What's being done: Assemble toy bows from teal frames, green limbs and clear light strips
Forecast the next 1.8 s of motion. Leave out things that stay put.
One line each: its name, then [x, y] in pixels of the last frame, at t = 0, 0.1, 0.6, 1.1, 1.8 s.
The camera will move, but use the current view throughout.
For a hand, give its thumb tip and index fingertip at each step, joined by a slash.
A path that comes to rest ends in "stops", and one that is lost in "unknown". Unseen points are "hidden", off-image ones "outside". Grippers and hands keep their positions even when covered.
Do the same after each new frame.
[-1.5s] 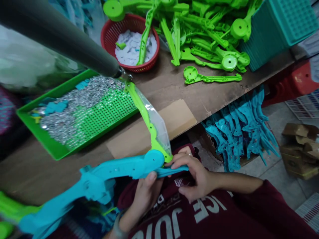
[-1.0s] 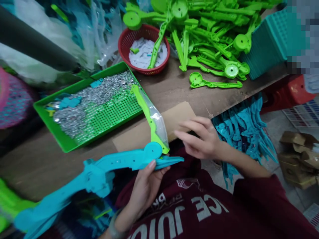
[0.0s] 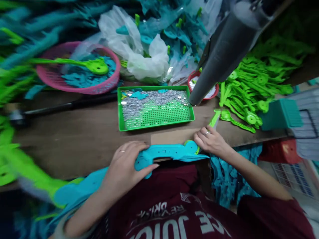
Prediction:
teal toy bow with green light-up limbs: [137, 163] [140, 160] [144, 151] [160, 149] [140, 153]
gray hanging electric screwdriver: [227, 53] [227, 53] [227, 53] [227, 53] [227, 86]
left hand: [154, 162]/[147, 147] [155, 162]/[150, 147] [153, 152]/[151, 145] [190, 164]/[196, 154] [181, 159]/[194, 151]
right hand: [196, 136]/[195, 137] [195, 136]/[195, 137] [198, 136]/[195, 133] [190, 85]/[187, 59] [189, 86]/[189, 83]

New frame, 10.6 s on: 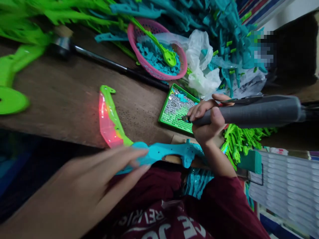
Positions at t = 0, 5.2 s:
right hand: [212, 108]/[214, 99] [149, 226]/[146, 200]

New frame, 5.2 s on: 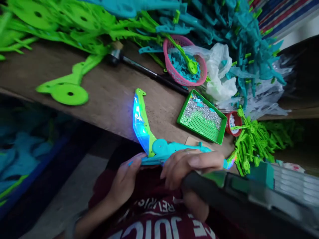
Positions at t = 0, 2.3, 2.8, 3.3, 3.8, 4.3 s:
teal toy bow with green light-up limbs: hidden hidden hidden [201, 153] [189, 147] [193, 153]
gray hanging electric screwdriver: [244, 199] [243, 107] [264, 118] [290, 149] [295, 133] [295, 133]
right hand: [186, 199]/[179, 182] [220, 104]/[220, 100] [231, 115]/[230, 107] [245, 132]/[253, 120] [243, 129]/[254, 117] [206, 157]/[203, 152]

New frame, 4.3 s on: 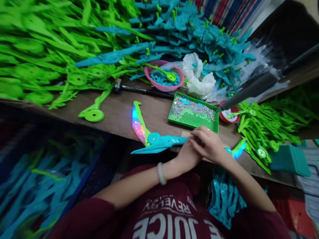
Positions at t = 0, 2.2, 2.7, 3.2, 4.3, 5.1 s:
teal toy bow with green light-up limbs: [183, 141] [181, 149] [188, 135] [173, 142] [172, 143] [184, 148]
small hammer with black handle: [144, 92] [144, 92] [144, 92] [141, 92] [158, 122] [232, 171]
left hand: [202, 154]/[206, 149] [141, 152]/[145, 150] unknown
right hand: [190, 139]/[187, 136] [106, 143]/[122, 146] [196, 133]/[194, 128] [139, 90]/[132, 85] [152, 130]/[135, 121] [237, 182]/[233, 167]

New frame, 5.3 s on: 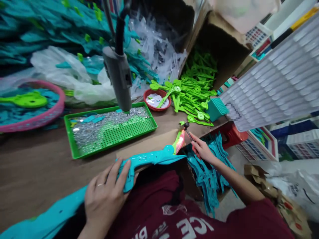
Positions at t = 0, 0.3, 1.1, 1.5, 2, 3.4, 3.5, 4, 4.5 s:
teal toy bow with green light-up limbs: [126, 173] [123, 172] [119, 169] [123, 170] [122, 172] [123, 172] [123, 175] outside hidden
small hammer with black handle: [190, 136] [188, 130] [181, 118] stops
left hand: [132, 175]/[131, 160] [138, 176]/[130, 157] [148, 166]/[148, 153] [147, 160]/[145, 153] [146, 162]/[136, 159] [118, 182]/[132, 167] [117, 184]/[132, 169] unknown
right hand: [194, 143]/[191, 133] [188, 131]/[183, 124] [157, 92]/[155, 94] [165, 128]/[162, 134] [152, 154]/[148, 152] [169, 157]/[165, 152] [173, 156]/[168, 155] [175, 164]/[181, 135] unknown

